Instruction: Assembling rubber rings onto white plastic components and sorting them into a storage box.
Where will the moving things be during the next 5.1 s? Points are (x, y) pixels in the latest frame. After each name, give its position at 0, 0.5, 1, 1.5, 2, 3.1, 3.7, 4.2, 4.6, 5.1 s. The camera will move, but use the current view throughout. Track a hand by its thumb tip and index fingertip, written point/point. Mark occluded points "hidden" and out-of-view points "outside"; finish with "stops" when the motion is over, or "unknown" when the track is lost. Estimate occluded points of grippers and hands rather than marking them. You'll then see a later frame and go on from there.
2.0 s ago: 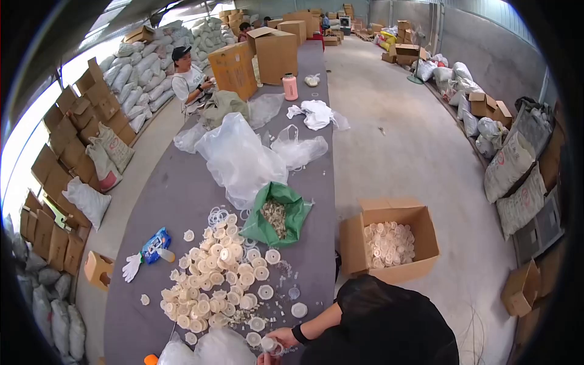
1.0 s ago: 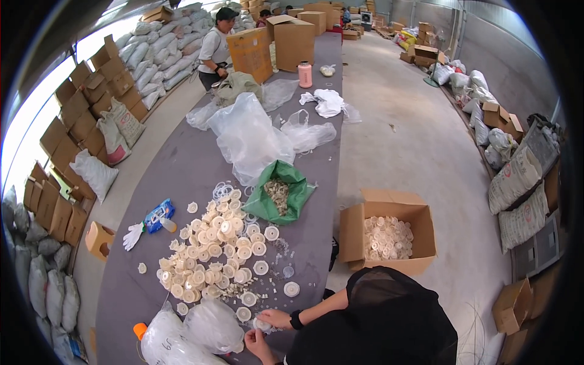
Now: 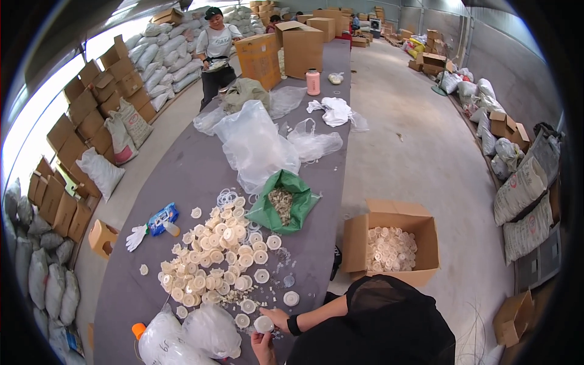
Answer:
white plastic cap: (264, 324) (263, 327) (251, 330) (269, 339) (294, 323) (278, 357) (281, 358) (280, 348) (277, 349) (285, 335)
white plastic cap: (242, 320) (242, 320) (242, 320) (242, 320) (239, 320) (258, 363) (260, 360) (254, 351) (254, 350) (266, 337)
translucent rubber ring: hidden hidden hidden hidden hidden outside (253, 364) (259, 352) (256, 350) hidden
left hand: (269, 335)/(266, 329) (270, 334)/(264, 330) (258, 336)/(253, 331) (256, 339)/(264, 335) (250, 327)/(245, 325) outside outside (256, 359)/(257, 357) (256, 357)/(257, 357) (253, 334)/(255, 332)
right hand: (261, 307)/(262, 321) (259, 312)/(259, 323) (253, 329)/(248, 324) (260, 329)/(262, 334) (281, 312)/(282, 319) (259, 358)/(262, 360) (262, 357)/(262, 358) (260, 344)/(259, 346) (256, 341)/(257, 346) (266, 328)/(268, 334)

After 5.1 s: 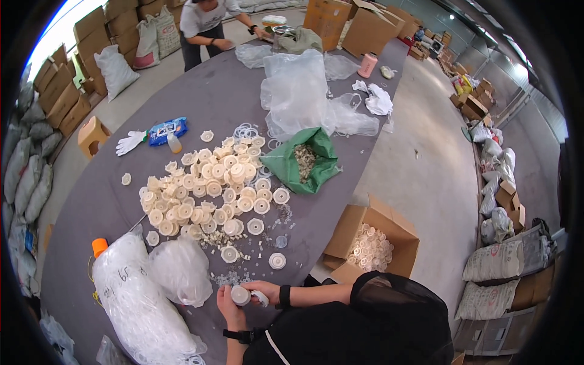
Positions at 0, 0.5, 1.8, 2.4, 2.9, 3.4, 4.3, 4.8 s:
white plastic cap: (260, 298) (284, 274) (244, 317) (232, 338) outside outside outside outside
white plastic cap: (240, 295) (264, 261) (228, 323) (220, 342) hidden hidden hidden hidden
white plastic cap: (230, 254) (227, 253) (222, 318) (213, 339) outside outside hidden hidden
translucent rubber ring: hidden hidden (198, 359) (196, 358) outside outside outside hidden
left hand: (226, 286)/(228, 286) (235, 262)/(232, 256) (206, 354)/(202, 356) (202, 355)/(198, 355) outside outside outside outside
right hand: (242, 284)/(242, 292) (273, 258)/(268, 262) (225, 311)/(226, 313) (215, 333)/(217, 335) outside outside outside outside

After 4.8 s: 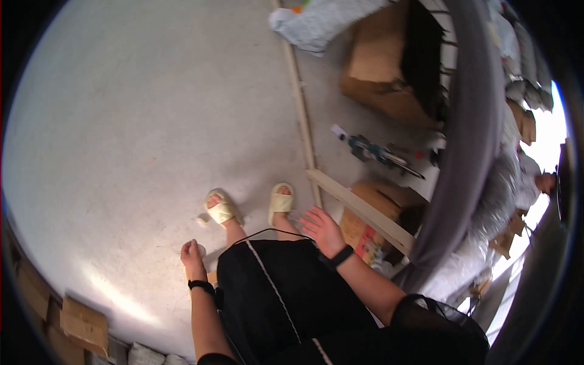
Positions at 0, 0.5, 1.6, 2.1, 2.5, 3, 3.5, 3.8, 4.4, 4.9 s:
white plastic cap: (229, 245) (209, 227) hidden hidden hidden hidden hidden (196, 301) hidden hidden
small black disc: (342, 137) (342, 137) (342, 137) (342, 137) (339, 133) (321, 150) (302, 157) (385, 158) hidden hidden
white bag with black print: (319, 23) (319, 23) (319, 23) (319, 23) (319, 23) (319, 23) (319, 23) (319, 23) (319, 23) outside
left hand: (193, 243)/(192, 242) (204, 234)/(196, 232) (189, 236)/(189, 234) (195, 249)/(196, 247) (187, 251)/(187, 250) (208, 261)/(204, 257) (223, 287)/(214, 280) (187, 299)/(192, 296) (168, 277)/(174, 273) (140, 279)/(149, 277)
right hand: (319, 211)/(310, 208) (340, 162)/(336, 165) (377, 149)/(380, 158) (374, 166)/(378, 170) (334, 141)/(342, 136) (318, 152)/(316, 154) (295, 150)/(293, 147) (333, 137)/(331, 119) (342, 43)/(358, 51) (293, 49)/(292, 53)

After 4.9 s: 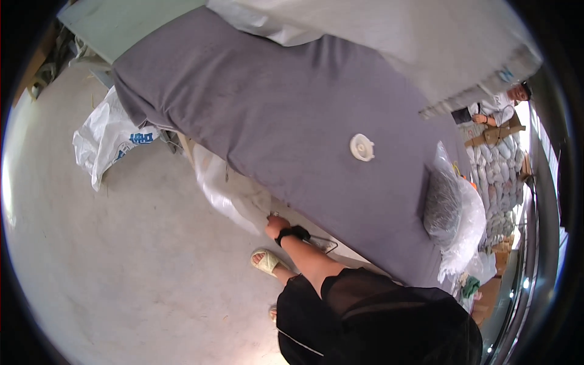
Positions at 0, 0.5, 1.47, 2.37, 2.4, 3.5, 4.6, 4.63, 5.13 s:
white plastic cap: hidden hidden hidden hidden hidden hidden (379, 351) (378, 352) (351, 345)
red-handled screwdriver: hidden hidden (462, 259) (462, 259) (462, 259) (471, 245) (465, 208) (454, 107) (454, 107)
small translucent plastic bag: hidden hidden (484, 264) (472, 251) (473, 251) (474, 263) stops
white bag with black print: (228, 192) (244, 191) stops
left hand: outside outside (372, 313)/(371, 310) (425, 287)/(420, 285) (427, 287)/(422, 285) (409, 300)/(403, 296) (384, 340)/(375, 340) (382, 344)/(373, 345) (357, 340)/(344, 338)
right hand: (261, 223)/(262, 220) (274, 233)/(273, 234) (450, 265)/(451, 260) (478, 235)/(476, 233) (477, 241)/(476, 238) (489, 252)/(488, 250) (485, 220)/(484, 221) (485, 220)/(484, 221) (441, 244)/(437, 240)

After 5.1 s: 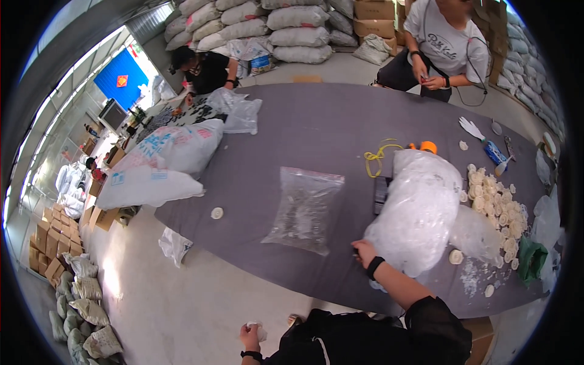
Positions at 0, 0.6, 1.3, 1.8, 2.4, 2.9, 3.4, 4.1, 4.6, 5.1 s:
white plastic cap: (256, 331) (176, 251) (168, 212) (157, 250) (196, 304) (178, 300) (169, 302) (175, 294) (172, 296) (164, 304)
white bag with black print: hidden hidden hidden hidden (246, 257) (218, 257) (228, 270) (228, 273) (230, 277) (228, 279)
left hand: (256, 325)/(251, 323) (227, 271)/(224, 257) (189, 243)/(189, 248) (177, 256)/(178, 258) (221, 246)/(219, 243) (206, 272)/(205, 270) (206, 287)/(209, 285) (207, 271)/(201, 273) (205, 286)/(204, 288) (207, 291)/(201, 291)
right hand: (354, 245)/(352, 242) (234, 257)/(223, 262) (212, 229)/(205, 230) (205, 275)/(199, 269) (197, 329)/(197, 323) (197, 330)/(194, 324) (192, 335)/(188, 329) (195, 329)/(191, 323) (193, 330)/(191, 324) (189, 336)/(186, 329)

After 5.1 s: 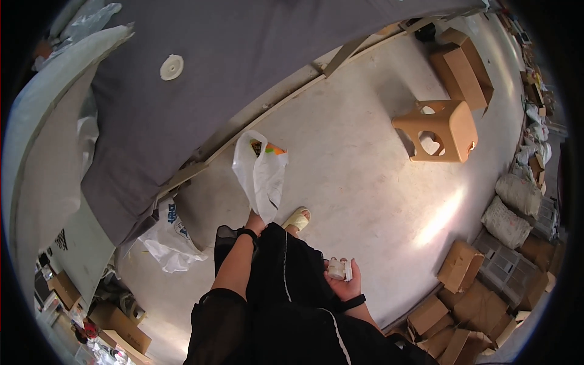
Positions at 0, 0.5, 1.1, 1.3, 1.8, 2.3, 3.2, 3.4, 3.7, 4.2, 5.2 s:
white plastic cap: (339, 270) (341, 312) (247, 299) (225, 287) (159, 251) (103, 196) (105, 56) (86, 10) (86, 10) hidden hidden
white bag with black print: (261, 173) (258, 156) (245, 181) stops
white woven sack with blue print: (170, 239) (170, 239) (170, 239) (168, 241) (148, 269) (134, 280) (130, 278) (129, 277) (128, 276) (136, 276) (151, 274)
left hand: (270, 212)/(266, 222) (278, 191)/(278, 197) (186, 245)/(191, 245) (178, 256)/(180, 264) (150, 267)/(152, 264) (139, 281)/(143, 275) (93, 186)/(95, 178) (104, 214)/(105, 207) (138, 273)/(139, 269) (127, 296)/(132, 295) (128, 281)/(134, 284)
right hand: (354, 260)/(344, 261) (373, 266)/(362, 268) (277, 277)/(277, 283) (232, 274)/(231, 280) (130, 255)/(133, 256) (113, 171)/(111, 175) (160, 119)/(152, 129) (147, 144)/(147, 158) (138, 246)/(149, 254) (142, 256)/(141, 259) (156, 274)/(164, 274)

